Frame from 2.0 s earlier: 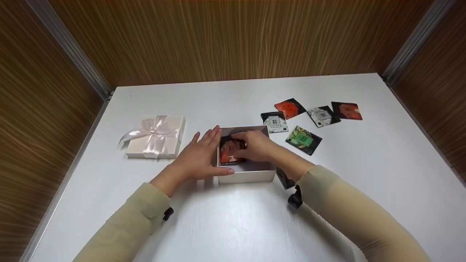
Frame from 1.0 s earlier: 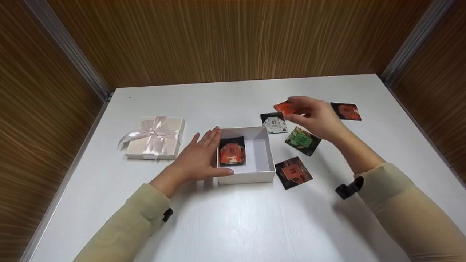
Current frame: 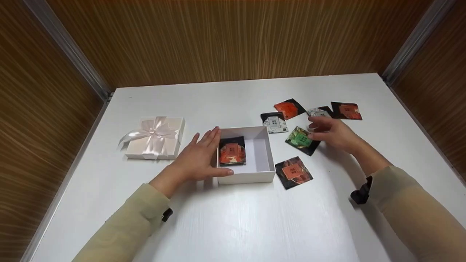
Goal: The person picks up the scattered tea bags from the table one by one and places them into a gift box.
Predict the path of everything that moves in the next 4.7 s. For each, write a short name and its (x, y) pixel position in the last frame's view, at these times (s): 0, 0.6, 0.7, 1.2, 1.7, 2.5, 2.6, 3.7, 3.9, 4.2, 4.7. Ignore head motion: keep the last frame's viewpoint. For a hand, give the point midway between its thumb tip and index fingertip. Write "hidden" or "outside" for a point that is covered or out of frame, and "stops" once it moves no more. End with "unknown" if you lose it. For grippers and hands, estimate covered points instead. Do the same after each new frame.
green and black tea bag: (303, 140) (302, 140) (302, 140) (302, 138) (302, 137) (305, 138) (306, 138) (292, 120) (286, 121) (272, 123) (253, 135)
right hand: (312, 125) (308, 131) (308, 131) (307, 131) (307, 128) (314, 128) (315, 128) (306, 113) (298, 113) (285, 116) (265, 128)

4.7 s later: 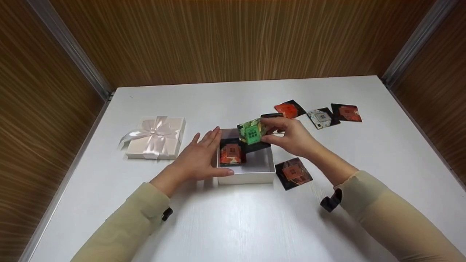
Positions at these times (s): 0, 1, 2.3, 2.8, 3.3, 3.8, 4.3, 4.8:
green and black tea bag: (253, 135) (240, 143) (233, 149) stops
right hand: (265, 129) (249, 137) (241, 145) (241, 147) (248, 129) (285, 119) (294, 146) (293, 160)

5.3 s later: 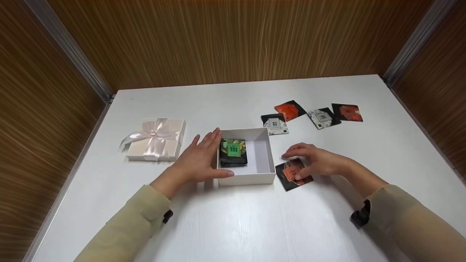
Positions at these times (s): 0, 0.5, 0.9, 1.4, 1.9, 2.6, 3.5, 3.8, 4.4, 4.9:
orange-red and black tea bag: (294, 174) (294, 172) (293, 170) (299, 163) (304, 148) (296, 127) (261, 125) (255, 133) (244, 139) (237, 145)
right hand: (293, 166) (292, 168) (293, 167) (300, 154) (310, 138) (303, 122) (272, 122) (265, 129) (254, 137) (246, 142)

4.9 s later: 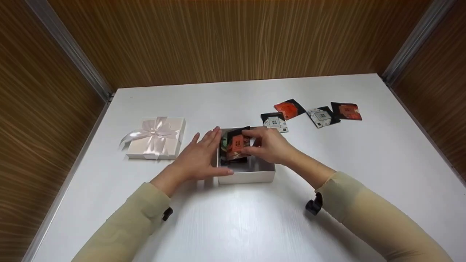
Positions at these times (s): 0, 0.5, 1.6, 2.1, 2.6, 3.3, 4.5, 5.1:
right hand: (246, 140) (241, 142) (237, 143) (236, 144) (238, 139) (315, 85) (355, 106) (355, 107)

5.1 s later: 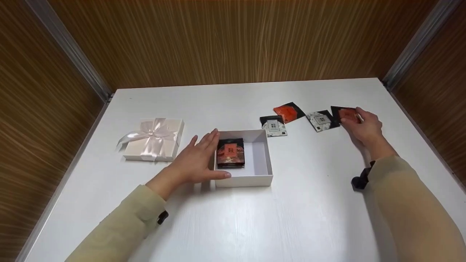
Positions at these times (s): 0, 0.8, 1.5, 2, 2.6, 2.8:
dark red and black tea bag: (346, 115) (344, 117) (350, 117) (362, 114) (328, 101) (309, 104)
right hand: (355, 111) (348, 116) (357, 113) (369, 110) (337, 99) (318, 102)

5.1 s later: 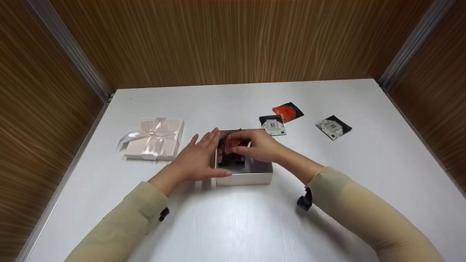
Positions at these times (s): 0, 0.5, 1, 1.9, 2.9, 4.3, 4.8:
right hand: (235, 142) (233, 145) (234, 146) (241, 131) (342, 101) (343, 121) (342, 122)

